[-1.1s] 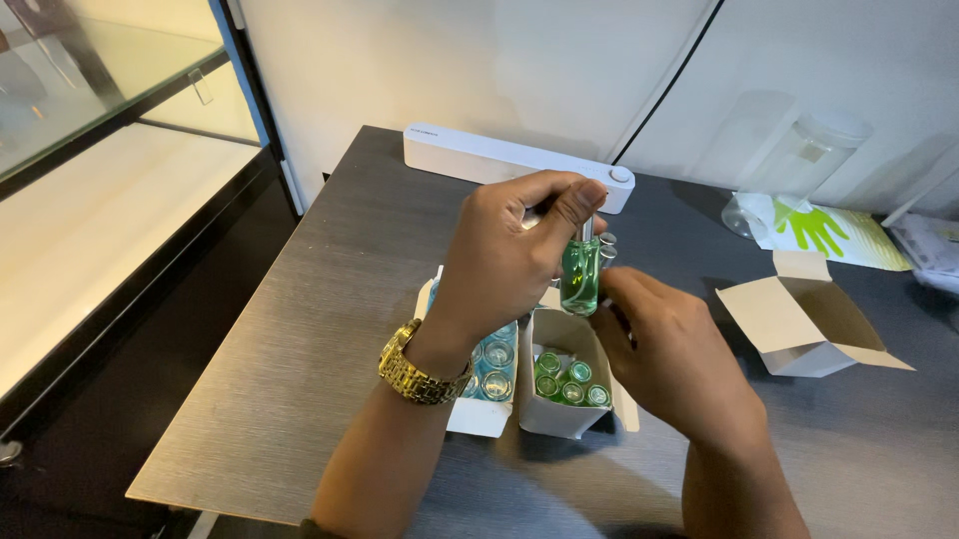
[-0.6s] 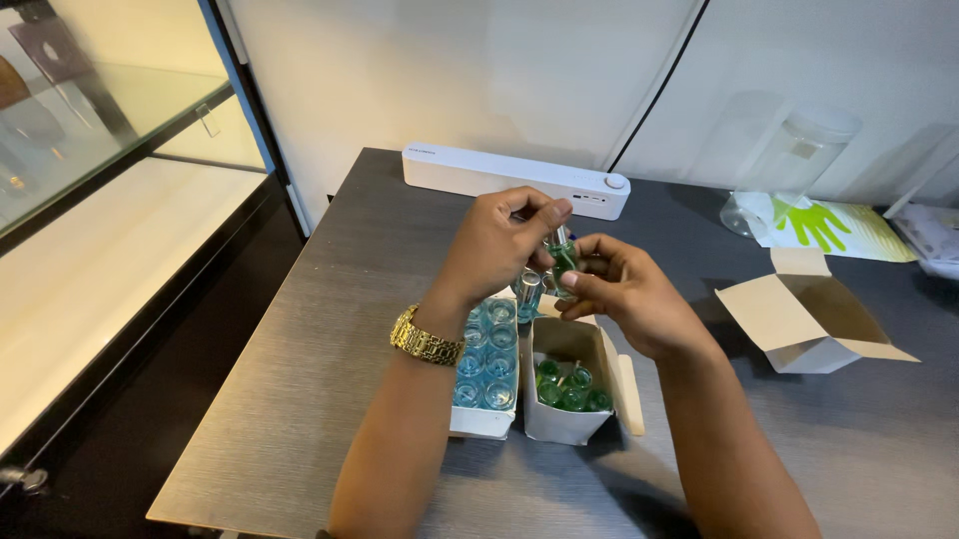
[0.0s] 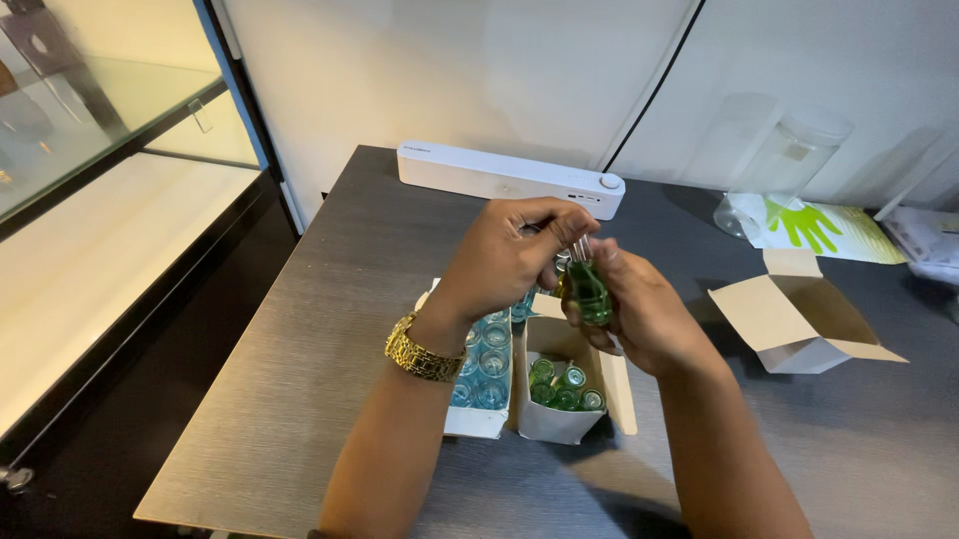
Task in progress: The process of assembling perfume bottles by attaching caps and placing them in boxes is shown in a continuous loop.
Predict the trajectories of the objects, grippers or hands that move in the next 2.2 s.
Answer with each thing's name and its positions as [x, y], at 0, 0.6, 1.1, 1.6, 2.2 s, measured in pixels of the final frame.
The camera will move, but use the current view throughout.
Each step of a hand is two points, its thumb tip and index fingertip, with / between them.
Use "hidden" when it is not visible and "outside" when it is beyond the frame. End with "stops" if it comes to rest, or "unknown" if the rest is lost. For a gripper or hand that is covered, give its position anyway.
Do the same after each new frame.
green glass perfume bottle: [589, 290] [571, 265] [596, 285] [592, 273] [591, 278]
left hand: [585, 211]/[596, 224] [585, 200]/[575, 197] [612, 251]/[606, 211] [584, 203]/[591, 200] [587, 200]/[592, 205]
right hand: [600, 243]/[549, 264] [562, 305]/[579, 263] [603, 297]/[579, 276] [614, 283]/[573, 262] [599, 286]/[579, 275]

